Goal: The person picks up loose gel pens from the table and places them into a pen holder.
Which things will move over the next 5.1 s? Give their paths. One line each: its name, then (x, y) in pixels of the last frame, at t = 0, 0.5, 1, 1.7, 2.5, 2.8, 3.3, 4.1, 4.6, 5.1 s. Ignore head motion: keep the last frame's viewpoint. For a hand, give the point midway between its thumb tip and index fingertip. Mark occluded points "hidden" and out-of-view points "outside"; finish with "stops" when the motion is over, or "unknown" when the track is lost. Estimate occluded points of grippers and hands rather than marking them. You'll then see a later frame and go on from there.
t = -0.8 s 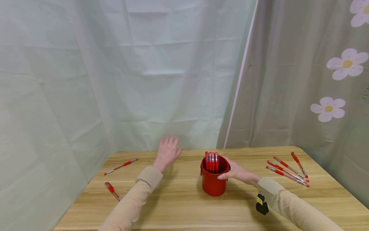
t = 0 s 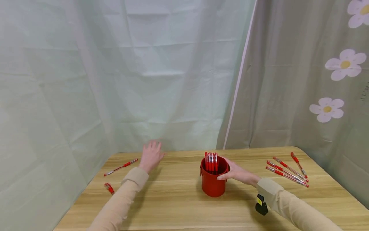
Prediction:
left hand: (156, 149) (144, 153) (136, 157) (130, 160) (126, 163) (124, 164) (124, 164) (127, 167) (127, 167) (129, 162)

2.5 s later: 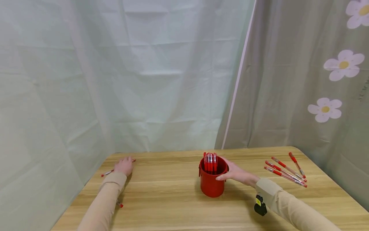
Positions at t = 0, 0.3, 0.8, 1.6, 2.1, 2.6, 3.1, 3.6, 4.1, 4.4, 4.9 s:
red gel pen: (110, 172) (110, 172) (117, 168) (120, 172) (120, 173) (122, 167) (124, 164) (126, 163) (129, 161) (133, 159) (143, 156)
left hand: (124, 163) (122, 164) (122, 165) (124, 167) (124, 167) (127, 162) (128, 159) (129, 159) (132, 156) (135, 153) (142, 151)

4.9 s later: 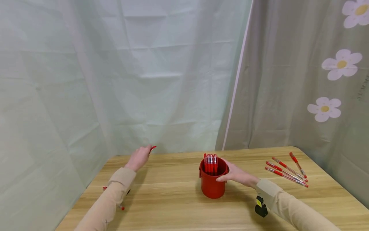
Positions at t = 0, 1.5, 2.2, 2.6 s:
red gel pen: (142, 157) (166, 152) (179, 151) hidden
left hand: (143, 153) (166, 148) (180, 148) unknown

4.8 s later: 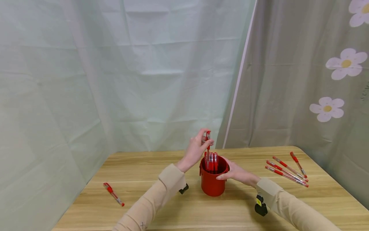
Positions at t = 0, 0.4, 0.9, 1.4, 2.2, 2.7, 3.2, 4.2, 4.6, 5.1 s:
red gel pen: (208, 148) (208, 151) (208, 153) (207, 156) (208, 160) stops
left hand: (206, 136) (205, 140) (205, 142) (204, 147) (204, 155) (205, 157) (206, 156) (196, 150) (187, 153) (173, 155)

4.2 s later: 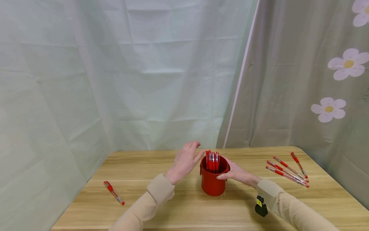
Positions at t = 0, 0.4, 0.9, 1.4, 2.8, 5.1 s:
left hand: (197, 149) (187, 152) (174, 154) (160, 157) (118, 170) unknown

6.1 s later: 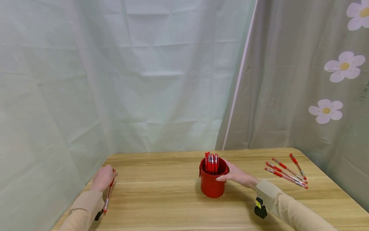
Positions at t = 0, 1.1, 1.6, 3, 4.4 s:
red gel pen: (110, 192) (118, 171) (124, 163) (150, 149) (180, 138)
left hand: (106, 177) (117, 165) (122, 160) (151, 138) (172, 123)

